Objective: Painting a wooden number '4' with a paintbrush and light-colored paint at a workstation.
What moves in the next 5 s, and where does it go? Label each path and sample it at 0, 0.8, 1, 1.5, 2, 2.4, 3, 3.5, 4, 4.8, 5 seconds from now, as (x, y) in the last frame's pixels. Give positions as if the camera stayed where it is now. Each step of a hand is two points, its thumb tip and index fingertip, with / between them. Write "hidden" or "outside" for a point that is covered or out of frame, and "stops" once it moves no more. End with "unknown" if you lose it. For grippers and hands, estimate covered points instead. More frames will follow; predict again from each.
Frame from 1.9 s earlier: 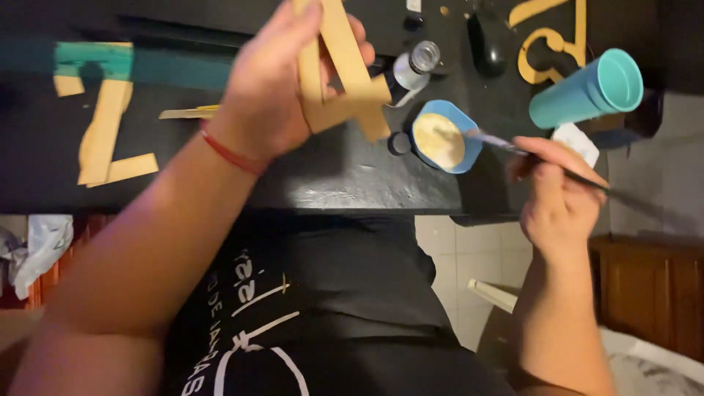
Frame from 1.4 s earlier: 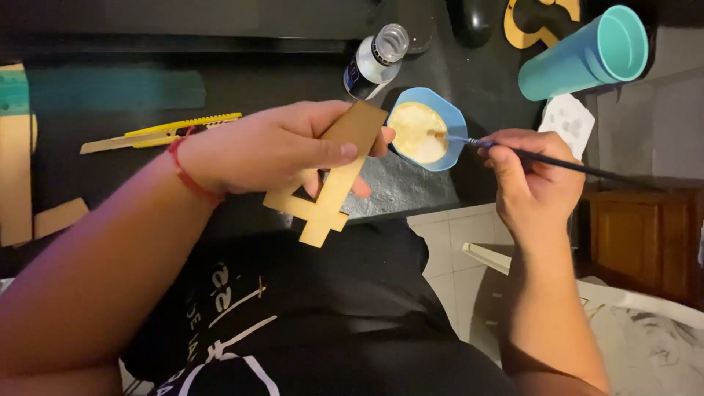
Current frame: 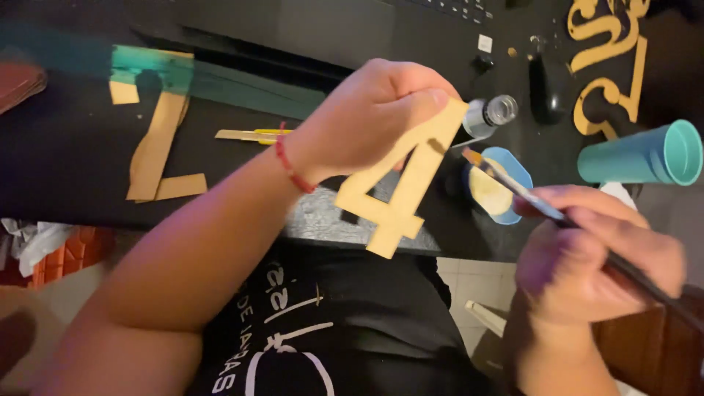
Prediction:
wooden number 4: (414, 181) (404, 169) (403, 168) (397, 182) (380, 212) (380, 209) (393, 207) (405, 208) (383, 190) (375, 194) (373, 193)
black-handled paintbrush: (583, 234) (476, 268) (509, 264) (511, 279) (506, 294) (488, 249) (453, 260) (452, 285) (538, 261) (492, 285) (486, 284)
left hand: (439, 96)/(453, 125) (431, 87)/(441, 119) (430, 88)/(425, 119) (427, 105)/(442, 131) (403, 159)/(388, 150) (355, 253)/(344, 185) (356, 233)/(360, 181) (366, 245)/(357, 211) (339, 191)/(347, 204) (326, 190)/(337, 205) (327, 190)/(339, 200)
right hand: (579, 244)/(562, 208) (452, 238)/(464, 240) (486, 247)/(479, 227) (481, 272)/(489, 273) (473, 268)/(482, 271) (457, 223)/(460, 228) (479, 255)/(470, 261) (485, 269)/(468, 282) (518, 256)/(523, 228) (439, 258)/(443, 255) (443, 250)/(455, 247)

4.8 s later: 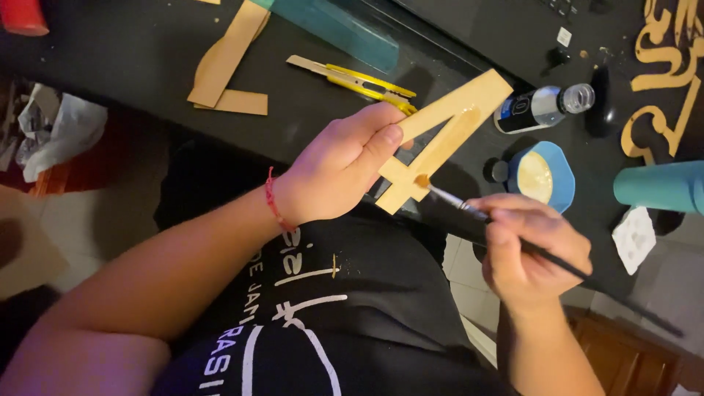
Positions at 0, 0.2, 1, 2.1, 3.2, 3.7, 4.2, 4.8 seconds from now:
wooden number 4: (444, 143) (442, 143) (437, 147) (434, 165) stops
black-handled paintbrush: (544, 255) (540, 251) (517, 243) (540, 261) (563, 233) (621, 209) (616, 240) (586, 205)
left hand: (396, 128)/(398, 150) (397, 129)/(401, 145) (397, 136)/(419, 128) (394, 142)/(410, 150) (392, 141)/(407, 151) (394, 145)/(409, 149) stops
right hand: (492, 221)/(496, 221) (502, 212)/(513, 212) (482, 204)/(489, 240) (503, 223)/(524, 248) (531, 202)/(541, 213) (578, 161)/(596, 173) (564, 206)/(573, 207) (552, 158)/(563, 174)

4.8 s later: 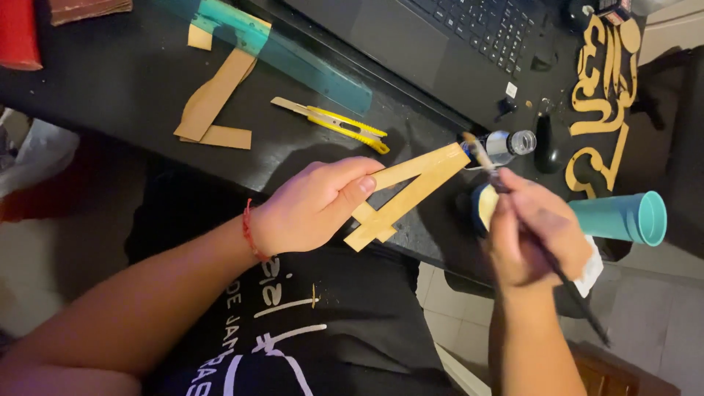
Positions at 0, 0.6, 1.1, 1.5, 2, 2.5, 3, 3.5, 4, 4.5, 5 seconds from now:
wooden number 4: (409, 197) (410, 195) (405, 191) (403, 191) (403, 191) (402, 189) (403, 184) (406, 199) (407, 202) (400, 181) (403, 181)
black-handled paintbrush: (533, 234) (508, 269) (509, 236) (491, 280) (507, 278) (460, 308) (477, 311) (506, 279) (489, 259) (463, 308) (485, 275)
left hand: (371, 181)/(383, 182) (373, 184)/(383, 187) (367, 181)/(384, 174) (366, 174)/(381, 178) (363, 175)/(381, 177) (364, 172)/(380, 175) (361, 168)/(378, 167) (358, 180)/(375, 184) (358, 183)/(383, 190) (357, 166)/(378, 169) (362, 171)/(378, 165)
right hand: (504, 194)/(514, 208) (470, 220)/(477, 222) (470, 187)/(473, 202) (457, 242)/(473, 270) (468, 251)/(488, 274) (431, 272)/(439, 278) (444, 284)/(450, 285) (496, 255)/(496, 272) (467, 247)/(471, 253) (441, 285)/(453, 283) (462, 252)/(460, 250)

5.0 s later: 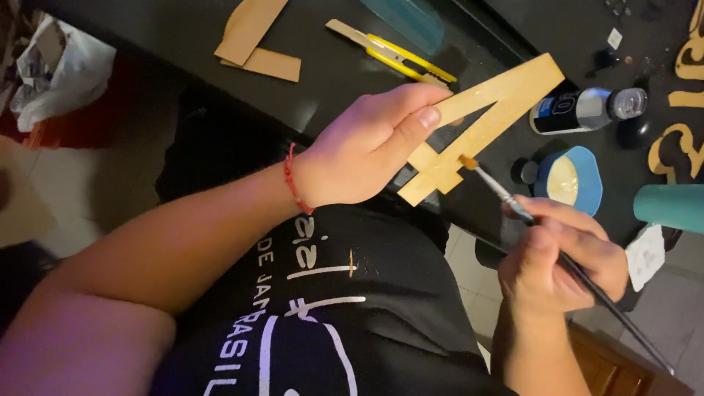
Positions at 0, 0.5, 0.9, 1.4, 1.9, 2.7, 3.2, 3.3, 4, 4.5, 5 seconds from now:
black-handled paintbrush: (561, 255) (529, 290) (528, 285) (477, 290) (542, 235) (506, 281) (506, 298) (531, 277) (520, 292) (545, 281) (515, 277)
left hand: (434, 114)/(449, 111) (435, 110)/(446, 118) (437, 109)/(447, 119) (437, 111)/(445, 120) (437, 105)/(438, 127) (436, 104)/(445, 120) (433, 104)/(448, 118) (435, 103)/(448, 118) (438, 106)/(447, 121) stops
right hand: (537, 225)/(530, 223) (499, 258)/(513, 273) (497, 259)/(495, 259) (451, 257)/(467, 267) (517, 194)/(524, 202) (461, 239)/(477, 246) (464, 276)/(490, 278) (499, 256)/(517, 274) (480, 262)/(498, 272) (501, 238)/(488, 224) (464, 245)/(482, 246)

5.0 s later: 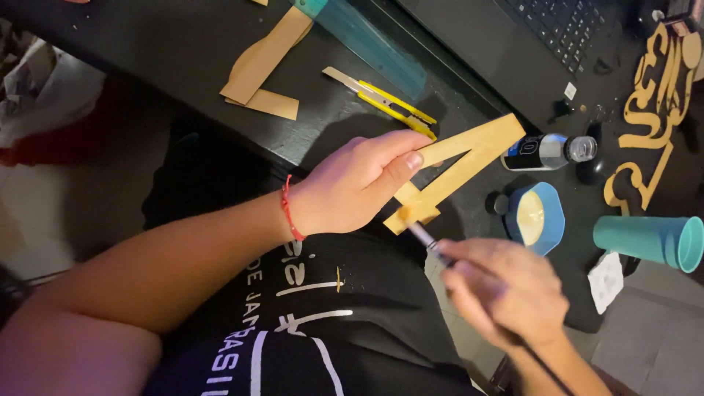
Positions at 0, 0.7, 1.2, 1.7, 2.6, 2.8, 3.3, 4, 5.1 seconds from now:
wooden number 4: (456, 176) (455, 187) (456, 189) (456, 191) (451, 190) (447, 191) (453, 187) stops
black-handled paintbrush: (489, 303) (619, 249) (627, 257) (665, 246) (633, 235) (625, 235) (610, 252) (669, 267) (633, 248)
left hand: (420, 159)/(429, 163) (418, 165)/(431, 169) (415, 166)/(428, 170) (417, 169)/(427, 174) (417, 171)/(425, 175) (417, 178)/(426, 178) (418, 167)/(429, 169) (416, 170)/(425, 175) (415, 167)/(428, 166)
right hand: (445, 273)/(461, 274) (584, 200)/(592, 213) (600, 213)/(606, 235) (607, 198)/(629, 218) (569, 198)/(591, 211) (559, 198)/(582, 213) (552, 220)/(567, 227) (624, 223)/(645, 232) (606, 195)/(611, 194)

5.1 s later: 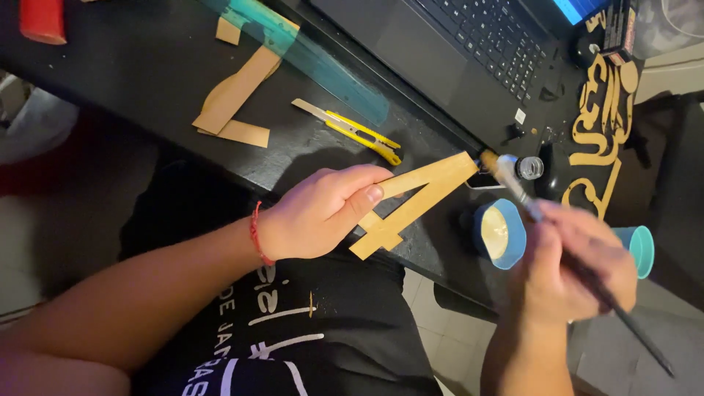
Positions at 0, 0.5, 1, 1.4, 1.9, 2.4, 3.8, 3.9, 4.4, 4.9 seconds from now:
wooden number 4: (416, 206) (418, 207) (416, 205) (415, 205) (414, 202) (414, 204) (416, 202) (413, 198) (399, 234) (400, 225)
black-handled paintbrush: (572, 259) (529, 266) (475, 286) (494, 285) (502, 275) (555, 274) (512, 303) (523, 269) (608, 320) (583, 364)
left hand: (379, 192)/(392, 190) (380, 193)/(394, 192) (382, 194)/(392, 193) (380, 193)/(391, 195) (379, 190)/(391, 192) (378, 190)/(391, 189) (377, 187)/(393, 185) (375, 184)/(391, 185) (403, 207)/(380, 219) (431, 202)/(425, 198)
right hand: (547, 212)/(551, 211) (489, 227)/(505, 238) (446, 237)/(454, 246) (467, 231)/(477, 253) (468, 227)/(479, 248) (530, 226)/(534, 238) (461, 263)/(482, 276) (485, 229)/(490, 232) (635, 357)/(621, 324) (578, 346)/(538, 327)

